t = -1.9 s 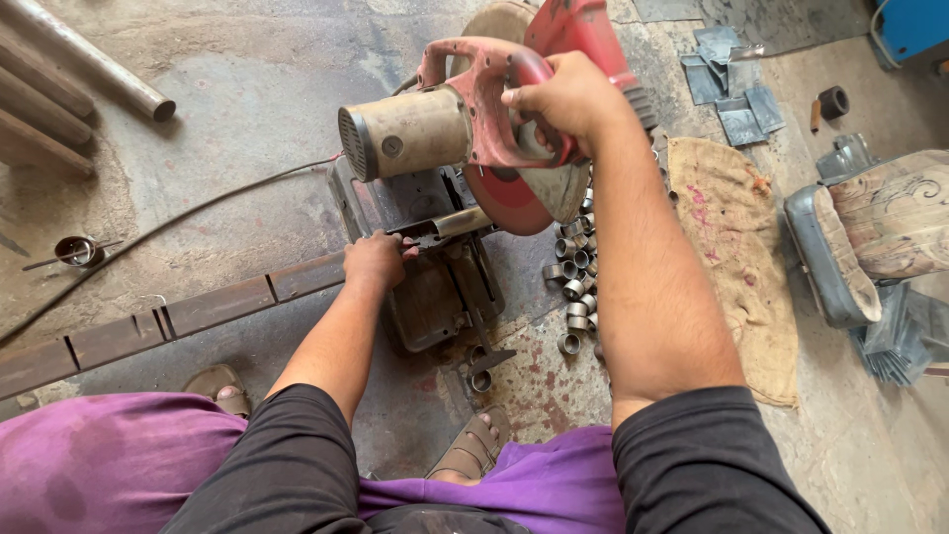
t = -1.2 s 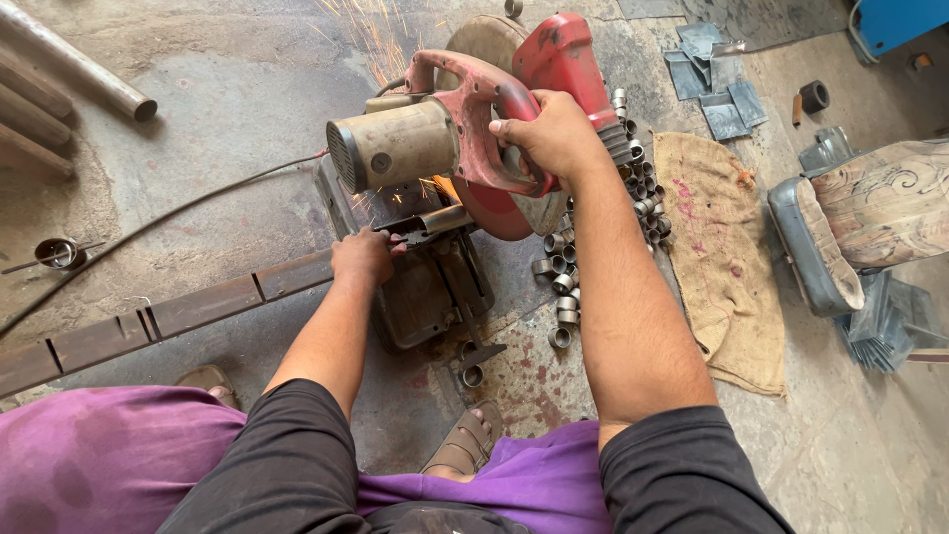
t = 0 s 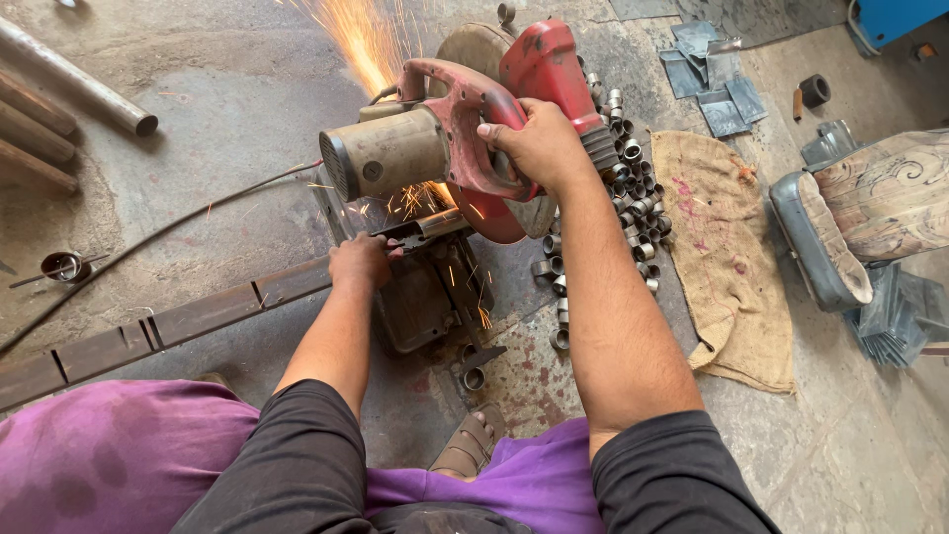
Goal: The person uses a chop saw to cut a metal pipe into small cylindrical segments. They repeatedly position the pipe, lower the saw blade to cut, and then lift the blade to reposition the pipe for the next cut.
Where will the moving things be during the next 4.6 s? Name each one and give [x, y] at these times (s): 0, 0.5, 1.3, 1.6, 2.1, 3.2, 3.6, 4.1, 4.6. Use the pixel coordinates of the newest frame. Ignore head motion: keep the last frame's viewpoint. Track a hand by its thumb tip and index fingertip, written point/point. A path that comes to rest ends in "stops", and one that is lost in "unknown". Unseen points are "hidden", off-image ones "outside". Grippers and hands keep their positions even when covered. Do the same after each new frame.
red chop saw: [460, 147] [459, 148] [462, 148] [462, 150] [461, 156] [463, 168] stops
left hand: [403, 255]/[386, 247] [401, 255]/[386, 248] [401, 252]/[385, 246] [400, 257]/[382, 249] [387, 260]/[384, 247] stops
right hand: [481, 131]/[495, 132] [483, 136]/[494, 134] [484, 143]/[495, 138] [485, 149]/[496, 141] [486, 163]/[496, 149] [485, 183]/[496, 160] [483, 187]/[495, 164] [488, 195]/[496, 173] [487, 199]/[496, 177]

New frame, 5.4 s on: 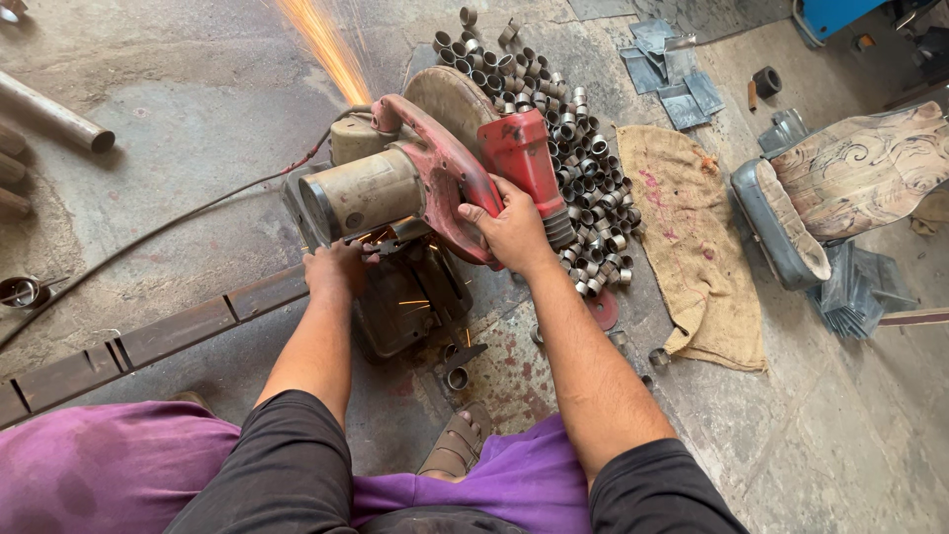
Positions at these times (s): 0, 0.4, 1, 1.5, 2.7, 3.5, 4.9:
red chop saw: [434, 181] [435, 182] [423, 138] [410, 100] [411, 103] [408, 100] [401, 79]
red-handled pliers: [374, 252] [374, 251] [373, 248] [351, 238] [315, 219] [344, 213] [324, 206]
short metal pipe piece: [408, 230] [408, 229] [412, 220] [392, 199] [350, 184] [376, 185] [351, 173]
left hand: [374, 260]/[360, 255] [376, 259]/[361, 255] [374, 254]/[359, 243] [351, 252]/[342, 234] [316, 231]/[296, 213] [345, 218]/[327, 211] [321, 221]/[309, 210]
right hand: [460, 210]/[468, 184] [461, 212]/[470, 187] [448, 134]/[452, 123] [412, 41]/[422, 48] [413, 45]/[427, 51] [415, 40]/[426, 39] outside/[429, 5]

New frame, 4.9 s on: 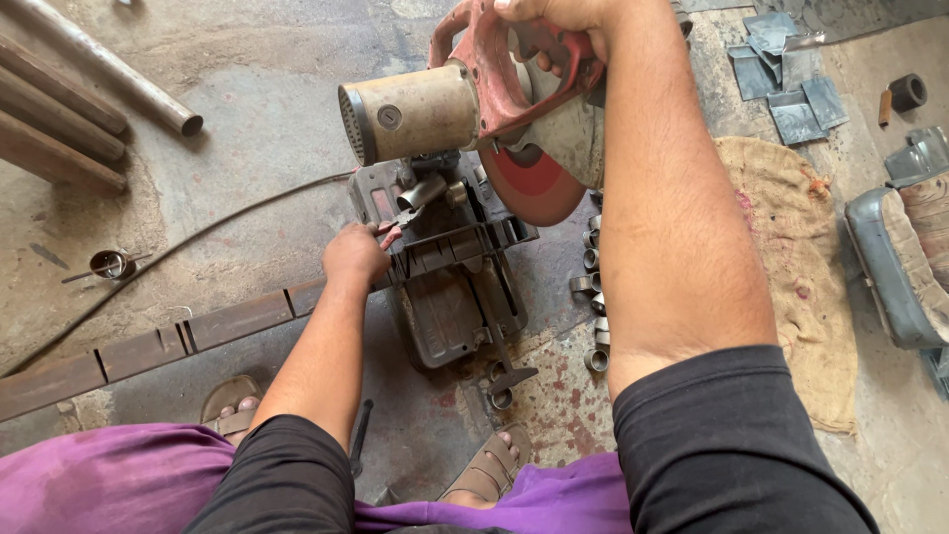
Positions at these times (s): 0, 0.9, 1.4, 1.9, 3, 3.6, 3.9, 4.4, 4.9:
red chop saw: [489, 104] [490, 107] [493, 115] [492, 120] [478, 112] [468, 122] [443, 122] [481, 136] [487, 141]
red-handled pliers: [394, 225] [413, 240] [438, 255] [446, 251] [367, 269] [408, 258] [414, 258] [422, 258] [419, 267]
short metal pipe piece: [423, 193] [453, 203] [486, 232] [488, 229] [472, 229] stops
left hand: [390, 241]/[380, 228] [401, 255]/[394, 236] [431, 260]/[418, 251] [425, 263]/[424, 256] [350, 283]/[330, 271] [404, 273]/[384, 252] [412, 261]/[400, 254] [413, 270]/[404, 260] [417, 279]/[401, 264]
right hand: [505, 13]/[527, 28] [501, 18]/[523, 27] [505, 43]/[517, 48] [509, 58]/[520, 61] [489, 40]/[500, 13] [507, 81]/[522, 22] [506, 89]/[517, 20] [512, 77]/[551, 50] [501, 71]/[537, 29]

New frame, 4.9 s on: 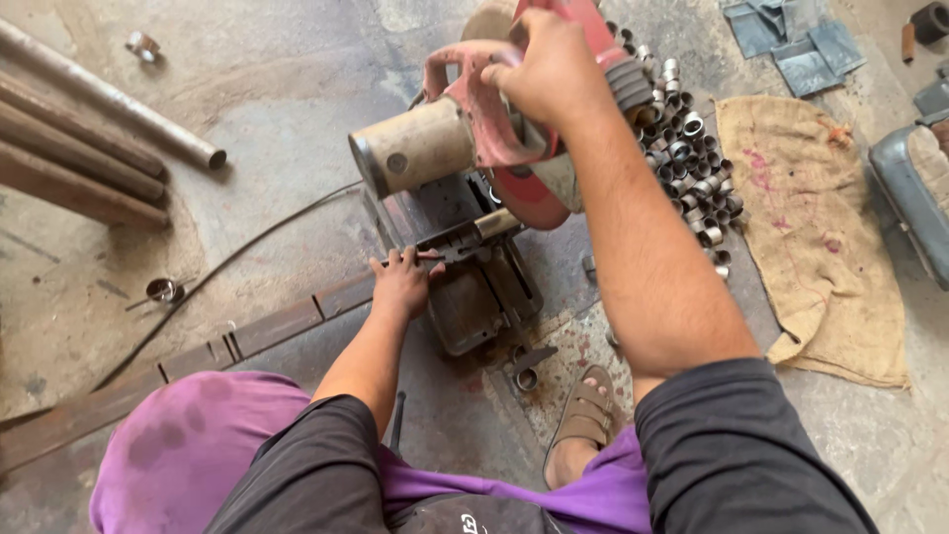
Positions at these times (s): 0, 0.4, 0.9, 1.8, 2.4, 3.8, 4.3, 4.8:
left hand: [439, 269]/[424, 258] [448, 265]/[431, 258] [455, 260]/[437, 253] [429, 259]/[430, 249] [434, 258]/[431, 250] [440, 259]/[430, 252] [448, 255]/[432, 251] [452, 253]/[434, 251]
right hand: [488, 72]/[515, 32] [488, 73]/[515, 39] [487, 81]/[512, 54] [502, 132]/[507, 100] [498, 139]/[510, 125] [496, 138]/[508, 135] stops

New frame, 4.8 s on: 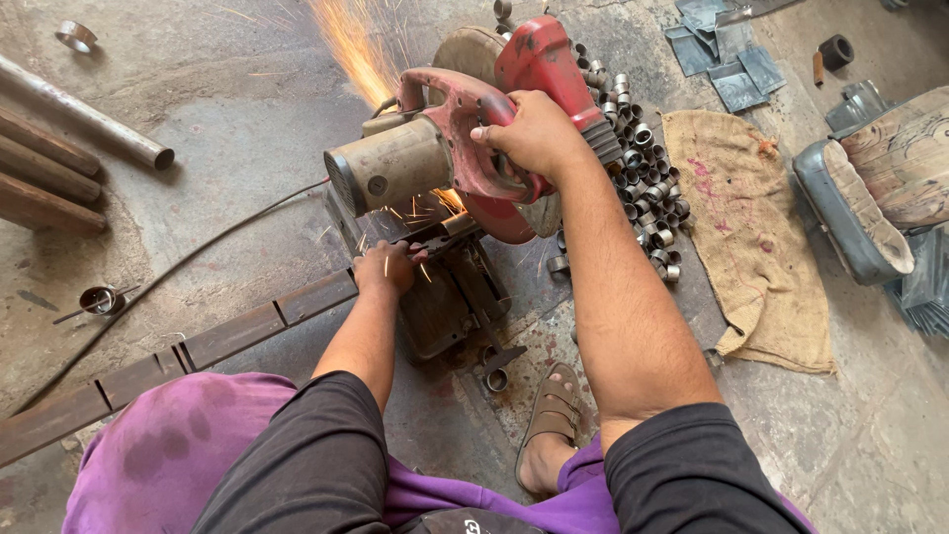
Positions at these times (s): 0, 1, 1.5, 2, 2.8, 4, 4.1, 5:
red chop saw: [460, 150] [464, 152] [468, 156] [472, 157] [470, 163] [467, 171] stops
left hand: [426, 252]/[407, 250] [426, 255]/[404, 249] [420, 252]/[405, 249] [407, 257]/[407, 250] [401, 257]/[402, 251] [402, 260]/[399, 251] [405, 266]/[401, 253] [400, 257]/[399, 250]
right hand: [474, 139]/[484, 132] [478, 146]/[488, 136] [481, 152]/[491, 138] [485, 156]/[497, 143] [484, 168]/[498, 145] [488, 188]/[502, 162] [486, 188]/[501, 159] [489, 197]/[505, 166]

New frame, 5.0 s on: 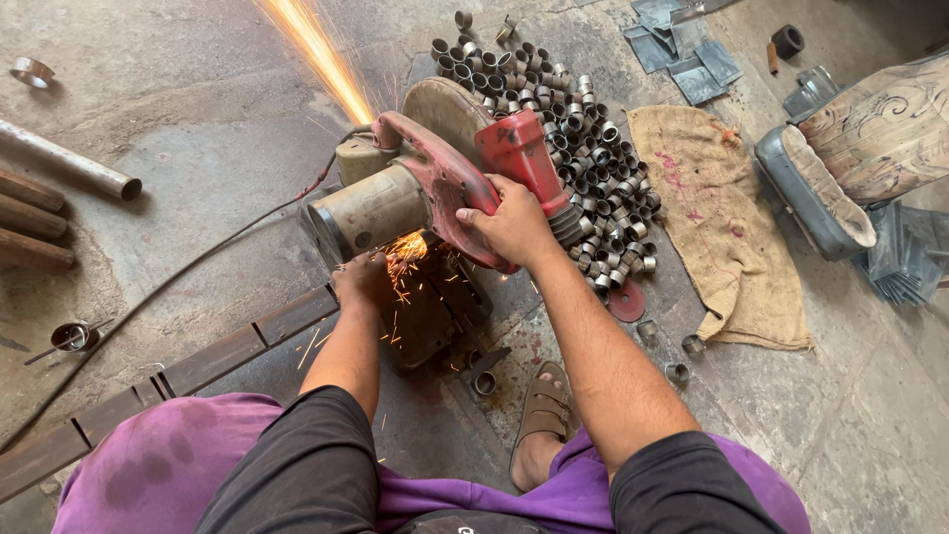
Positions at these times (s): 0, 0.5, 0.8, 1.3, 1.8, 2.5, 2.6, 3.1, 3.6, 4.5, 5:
red chop saw: [439, 193] [437, 193] [437, 193] [435, 194] [426, 150] [417, 148] [418, 149] [415, 142] [400, 125] [403, 131] [399, 135]
red-handled pliers: hidden [396, 262] [398, 261] [401, 261] [408, 266] [406, 261] [404, 260] [351, 237] [373, 230] [410, 256] [410, 254]
short metal pipe piece: [429, 239] hidden hidden hidden [443, 243] [441, 237] [438, 237] [375, 203] [386, 199] [443, 233] [439, 227]
left hand: [379, 273]/[377, 266] [394, 270]/[380, 266] [403, 267]/[382, 264] [405, 266]/[386, 266] [411, 274]/[393, 267] [412, 268]/[391, 261] [402, 272]/[388, 260] [358, 244]/[331, 241] [377, 234]/[353, 238] [403, 266]/[386, 254] [400, 268]/[388, 257]
right hand: [459, 216]/[474, 182] [461, 219]/[475, 185] [461, 218]/[475, 187] [465, 228]/[480, 200] [439, 114]/[451, 112] [420, 102]/[433, 89] [421, 102]/[435, 91] [415, 94]/[432, 84] [389, 51]/[409, 56] [396, 61]/[413, 59] [393, 75]/[412, 66]

